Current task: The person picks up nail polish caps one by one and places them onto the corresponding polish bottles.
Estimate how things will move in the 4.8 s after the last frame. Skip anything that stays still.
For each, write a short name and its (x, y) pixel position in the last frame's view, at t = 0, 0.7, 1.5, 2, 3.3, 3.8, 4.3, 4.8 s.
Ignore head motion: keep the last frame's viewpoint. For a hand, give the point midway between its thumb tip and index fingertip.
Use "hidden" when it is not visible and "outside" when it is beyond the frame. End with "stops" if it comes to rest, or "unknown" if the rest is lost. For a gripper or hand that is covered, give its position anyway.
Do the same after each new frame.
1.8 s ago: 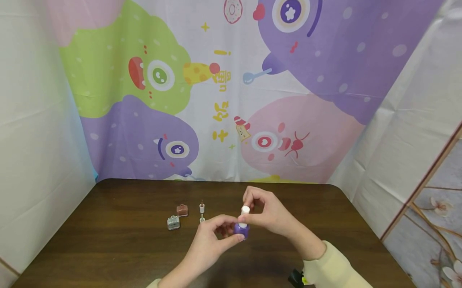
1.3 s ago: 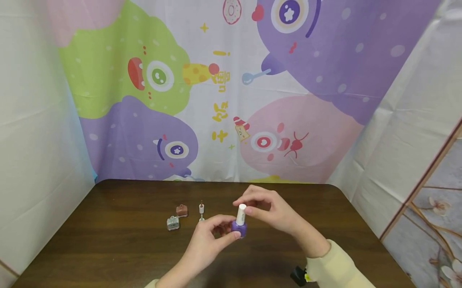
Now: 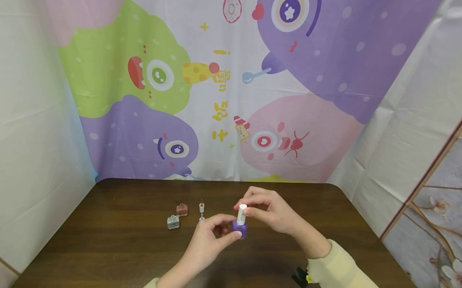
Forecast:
purple nail polish bottle: (240, 230) (239, 227) (254, 202) (262, 190) (265, 192) (265, 199) (263, 203) (263, 204)
white cap of the purple polish: (242, 214) (241, 212) (258, 187) (267, 176) (269, 181) (268, 189) (266, 194) (265, 194)
left hand: (238, 223) (237, 221) (205, 199) (182, 197) (172, 212) (174, 218) stops
right hand: (237, 207) (236, 205) (252, 183) (261, 171) (264, 175) (262, 183) (261, 187) (260, 189)

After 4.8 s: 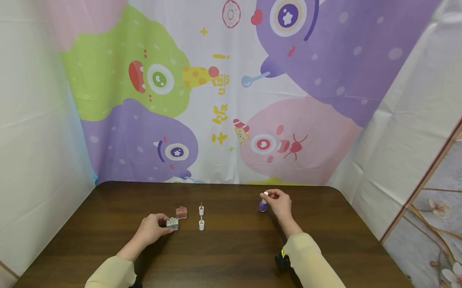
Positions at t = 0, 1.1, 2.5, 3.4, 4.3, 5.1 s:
right hand: (260, 191) (246, 185) (215, 207) (205, 219) stops

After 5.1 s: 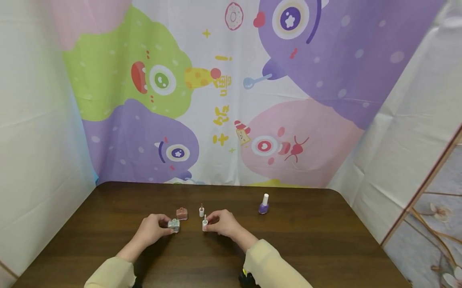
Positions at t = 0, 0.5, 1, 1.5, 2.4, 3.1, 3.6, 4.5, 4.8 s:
pale green nail polish bottle: (174, 226) (175, 223) (177, 222) (180, 218) (189, 212) (200, 211) (210, 213) (226, 217) (229, 221)
white brush cap of the green polish: (205, 226) (212, 218) (221, 211) (231, 205) (247, 194) (256, 185) (259, 184) (258, 196) (257, 203)
left hand: (173, 223) (176, 221) (177, 219) (180, 217) (189, 211) (198, 210) (207, 212) (224, 216) (227, 219)
right hand: (204, 222) (210, 215) (219, 209) (229, 203) (243, 193) (252, 185) (255, 184) (256, 196) (253, 200)

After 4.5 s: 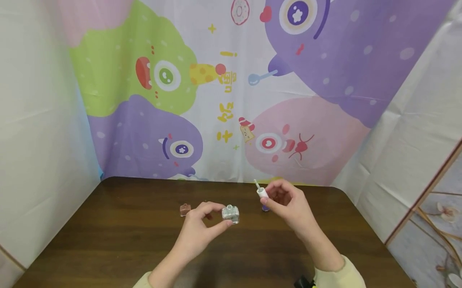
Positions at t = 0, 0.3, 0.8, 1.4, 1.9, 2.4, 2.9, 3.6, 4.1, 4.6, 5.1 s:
pale green nail polish bottle: (230, 214) (233, 219) (233, 222) (231, 222) (231, 222) (231, 224) (231, 225) (233, 226) (236, 227) (238, 227) (240, 227)
white brush cap of the green polish: (263, 194) (261, 201) (259, 205) (259, 206) (257, 208) (254, 212) (250, 213) (247, 216) (245, 215) stops
left hand: (228, 213) (231, 216) (231, 219) (229, 220) (229, 219) (230, 221) (231, 221) (232, 222) (235, 222) stops
right hand: (260, 194) (258, 198) (255, 202) (254, 203) (252, 206) (249, 209) (246, 210) (242, 213) stops

